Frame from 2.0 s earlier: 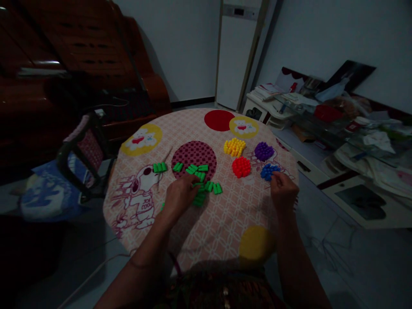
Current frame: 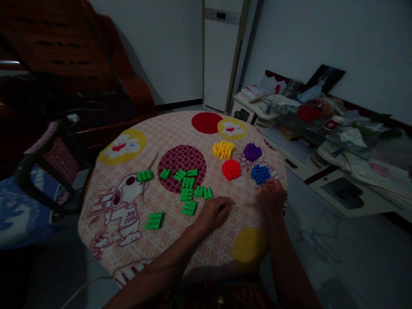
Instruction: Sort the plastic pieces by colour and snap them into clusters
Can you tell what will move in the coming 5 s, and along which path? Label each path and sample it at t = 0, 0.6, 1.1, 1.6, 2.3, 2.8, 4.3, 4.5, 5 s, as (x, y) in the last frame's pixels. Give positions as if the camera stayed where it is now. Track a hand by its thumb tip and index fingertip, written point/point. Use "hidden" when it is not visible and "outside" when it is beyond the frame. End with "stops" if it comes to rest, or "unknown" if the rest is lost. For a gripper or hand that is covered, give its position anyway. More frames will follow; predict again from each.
green three-prong piece: (145, 176) (145, 176) (145, 176) (160, 180) (173, 187) (173, 200) stops
green plastic piece: hidden hidden hidden hidden hidden (208, 195) (239, 190) stops
left hand: (229, 208)/(234, 208) (220, 201)/(224, 198) (184, 185)/(189, 180) (162, 181)/(167, 174) (175, 191)/(174, 184) (206, 198)/(207, 194) (232, 197)/(232, 188) (235, 195)/(235, 187) (238, 195)/(235, 186)
right hand: (264, 185)/(265, 182) (246, 182)/(244, 182) (228, 190)/(226, 192) (229, 191)/(226, 191) (228, 191)/(226, 191) (214, 203)/(213, 197) (250, 188)/(243, 193) stops

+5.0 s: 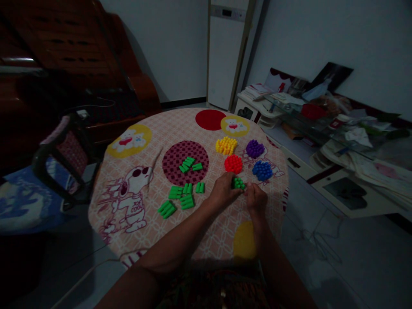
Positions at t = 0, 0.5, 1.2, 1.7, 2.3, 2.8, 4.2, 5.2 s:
green three-prong piece: (167, 209) (167, 209) (167, 209) (167, 209) (167, 209) (170, 195) (238, 182) hidden
green three-prong piece: (176, 192) (176, 192) (188, 177) (231, 183) (233, 186) (233, 186) hidden hidden
green three-prong piece: (189, 161) (189, 161) (189, 161) (189, 161) (189, 161) (189, 161) (189, 161) (228, 189)
left hand: (239, 190)/(237, 181) (212, 187)/(214, 178) (191, 185)/(186, 177) (234, 191)/(233, 183) (177, 189)/(177, 187) (170, 198)/(174, 192) (237, 181)/(237, 179) (224, 191)/(232, 192)

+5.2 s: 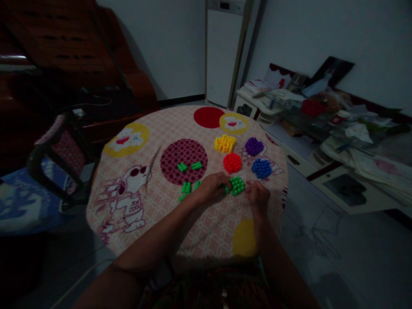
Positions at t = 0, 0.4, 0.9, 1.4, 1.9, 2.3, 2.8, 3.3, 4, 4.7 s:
green three-prong piece: (183, 198) (183, 198) (188, 199) (192, 200) (226, 193) (227, 192) (228, 193) (228, 193) hidden hidden
green two-prong piece: (196, 165) (196, 165) (196, 165) (196, 165) (196, 165) (196, 165) (196, 165) (200, 166) (228, 177) hidden
left hand: (223, 190)/(230, 191) (221, 191)/(225, 185) (204, 181)/(208, 174) (190, 206)/(194, 196) (219, 197)/(225, 194) (222, 196)/(226, 185) (216, 187)/(221, 174) (198, 169)/(202, 166) (224, 179)/(232, 177) (187, 182)/(186, 181)

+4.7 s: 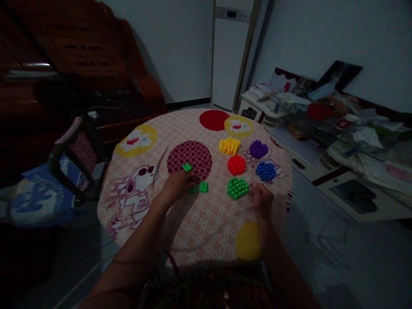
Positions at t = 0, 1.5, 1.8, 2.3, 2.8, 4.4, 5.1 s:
green two-prong piece: (203, 187) (203, 187) (203, 187) (203, 187) (203, 187) (228, 194) hidden
green two-prong piece: (192, 188) (227, 186) (227, 186) hidden hidden hidden hidden
green two-prong piece: (187, 167) (187, 167) (185, 167) (239, 191) hidden hidden hidden
left hand: (192, 183)/(191, 182) (210, 171)/(209, 169) (189, 166)/(186, 164) (242, 195)/(243, 195) (250, 197)/(249, 195) (225, 196)/(228, 194) (248, 209)/(255, 196)
right hand: (255, 183)/(249, 187) (255, 184)/(249, 190) (255, 184)/(250, 190) (256, 184)/(250, 191) (255, 184)/(250, 190) (256, 184)/(250, 189) (285, 167)/(281, 167)

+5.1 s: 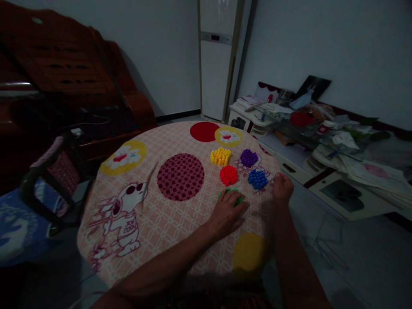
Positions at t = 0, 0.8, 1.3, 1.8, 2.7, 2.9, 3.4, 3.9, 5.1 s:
green piece cluster: (230, 196) (185, 154) hidden hidden hidden hidden hidden hidden hidden
red piece cluster: (229, 175) (197, 165) (195, 164) hidden hidden hidden hidden hidden hidden
blue piece cluster: (257, 179) (179, 194) (179, 193) hidden hidden hidden hidden hidden hidden
yellow piece cluster: (221, 156) (221, 156) (220, 157) (182, 184) hidden hidden hidden hidden hidden
purple piece cluster: (249, 157) (249, 157) (236, 158) (193, 175) hidden hidden hidden hidden hidden
left hand: (243, 221)/(249, 206) (187, 160)/(187, 151) (213, 203)/(217, 190) (170, 157)/(166, 149) (172, 190)/(173, 175) (163, 177)/(155, 164) (173, 159)/(172, 154) (171, 169)/(167, 166) (190, 156)/(191, 153)
right hand: (276, 175)/(272, 174) (208, 158)/(204, 157) (227, 147)/(225, 149) (177, 162)/(174, 155) (198, 178)/(198, 169) (184, 172)/(181, 163) (194, 162)/(191, 159) (189, 171)/(188, 166) (228, 155)/(231, 155)

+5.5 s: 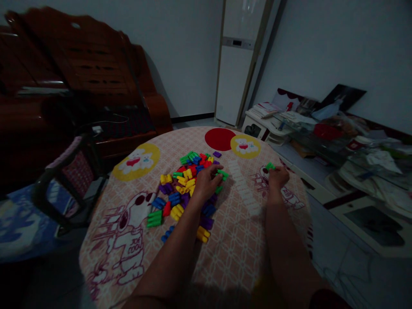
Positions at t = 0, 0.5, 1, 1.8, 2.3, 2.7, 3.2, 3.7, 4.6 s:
small green plastic piece: (222, 174) (219, 175) (243, 174) (275, 174) (275, 174) (275, 174) hidden hidden hidden
small green plastic piece: hidden hidden hidden (214, 181) (215, 182) (222, 178) hidden hidden (275, 174)
left hand: (222, 176)/(224, 169) (219, 178)/(221, 167) (218, 176)/(219, 172) (204, 173)/(206, 170) (204, 173)/(206, 169) (205, 173)/(206, 170) (205, 173)/(207, 170) (198, 169)/(199, 166) (203, 173)/(204, 164)
right hand: (272, 168)/(273, 167) (222, 178)/(217, 176) unknown

